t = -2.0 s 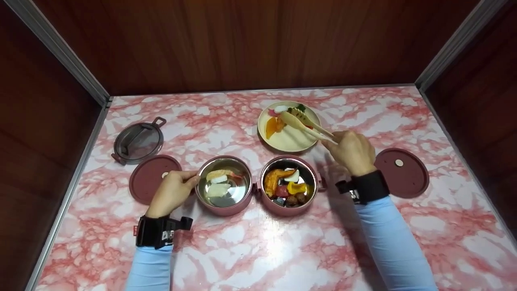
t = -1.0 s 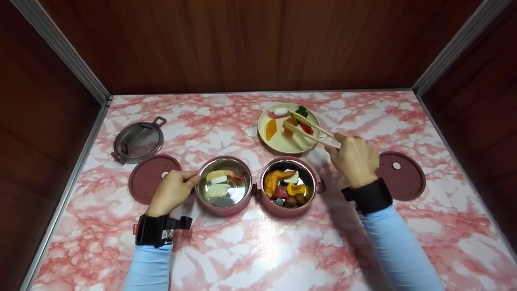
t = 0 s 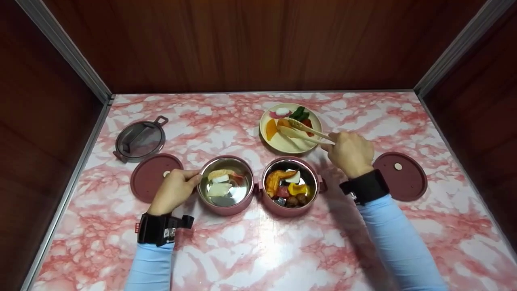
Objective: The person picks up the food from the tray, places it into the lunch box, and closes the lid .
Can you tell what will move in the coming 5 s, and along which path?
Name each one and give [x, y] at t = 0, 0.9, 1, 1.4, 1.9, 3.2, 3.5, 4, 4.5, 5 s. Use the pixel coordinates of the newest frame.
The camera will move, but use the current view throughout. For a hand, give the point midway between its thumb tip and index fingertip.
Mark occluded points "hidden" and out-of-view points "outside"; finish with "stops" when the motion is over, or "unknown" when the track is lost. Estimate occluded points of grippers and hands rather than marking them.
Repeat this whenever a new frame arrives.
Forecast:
cream serving tongs: [309, 133] [311, 142] [299, 147] [264, 182] [256, 180] [338, 135] [328, 137] [327, 144] [326, 144] [323, 140]
fried chicken piece: [285, 124] [276, 122] [264, 131] [228, 182] [221, 196] stops
red pepper piece: [309, 125] [309, 125] [309, 125] [309, 125] [309, 125] [309, 125] [309, 125] [309, 129] [308, 130] [298, 123]
right hand: [329, 142] [336, 150] [328, 156] [294, 178] [280, 173] [358, 145] [346, 148] stops

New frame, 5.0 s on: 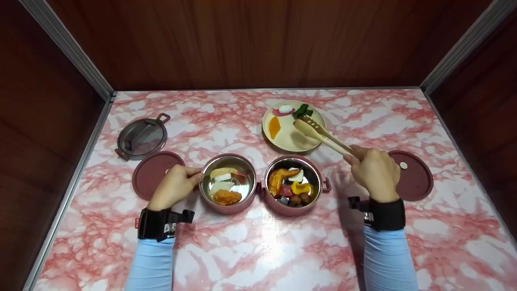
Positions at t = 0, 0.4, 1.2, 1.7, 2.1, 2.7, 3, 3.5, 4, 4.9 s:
cream serving tongs: [327, 138] [291, 150] [260, 188] [265, 187] [299, 145] [338, 129] [338, 113] [329, 108] [325, 113] [288, 148]
red pepper piece: [301, 121] [257, 134] [230, 185] stops
green vegetable piece: [308, 113] [308, 113] [308, 113] [308, 113] [308, 113] [308, 113] [308, 113] [302, 118] [296, 124] [241, 155]
right hand: [351, 149] [325, 160] [293, 191] [295, 189] [333, 159] [361, 134] [359, 108] [345, 97] [348, 106] [322, 141]

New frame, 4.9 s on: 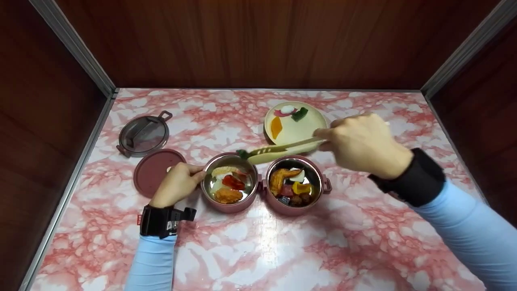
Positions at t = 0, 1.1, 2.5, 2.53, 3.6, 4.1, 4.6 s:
cream serving tongs: [291, 148] [270, 158] [335, 130] [334, 131] [335, 111] [329, 119] [330, 138]
green vegetable piece: [244, 154] [245, 181] stops
right hand: [325, 142] [299, 153] [358, 137] [358, 137] [353, 107] [354, 121] [356, 144]

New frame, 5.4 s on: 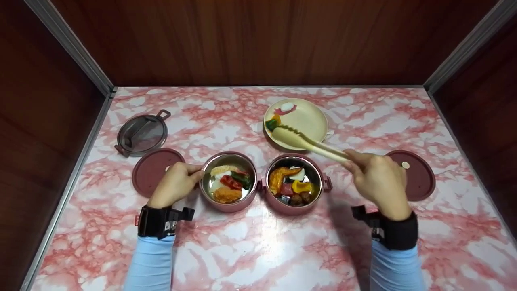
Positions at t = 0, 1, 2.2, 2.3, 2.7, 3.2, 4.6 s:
cream serving tongs: [315, 146] [262, 173] [264, 167] [269, 160] [284, 150] [307, 135] [304, 126]
green vegetable piece: [273, 124] [234, 161] stops
right hand: [346, 155] [292, 174] [295, 171] [302, 167] [317, 160] [331, 142] [322, 128]

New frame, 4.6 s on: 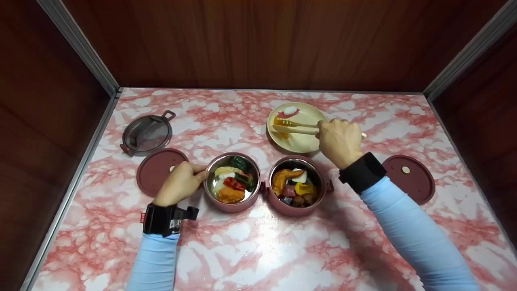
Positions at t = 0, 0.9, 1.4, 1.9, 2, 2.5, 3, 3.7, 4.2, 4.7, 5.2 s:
cream serving tongs: [308, 129] [310, 127] [316, 127] [289, 144] [279, 156] [270, 166] [265, 172] stops
orange pumpkin slice: [281, 129] [282, 127] [283, 127] [239, 154] [229, 171] [231, 192] [229, 194] [228, 196] stops
right hand: [325, 131] [330, 133] [341, 128] [320, 137] [308, 145] [292, 153] [289, 160] stops

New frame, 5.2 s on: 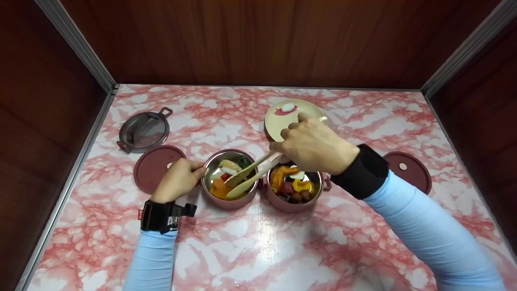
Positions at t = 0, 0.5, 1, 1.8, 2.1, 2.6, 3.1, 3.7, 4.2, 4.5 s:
cream serving tongs: [259, 169] [257, 171] [265, 156] [321, 108] [318, 103] [322, 111] [318, 111] [311, 118] [279, 159] [273, 165]
pink and white radish piece: [287, 107] [287, 107] [287, 107] [287, 107] [284, 108] [285, 111] [283, 111] [271, 117] [234, 175] [233, 186]
right hand: [285, 154] [286, 158] [290, 149] [342, 105] [335, 100] [342, 111] [337, 113] [337, 117] [310, 151] [300, 154]

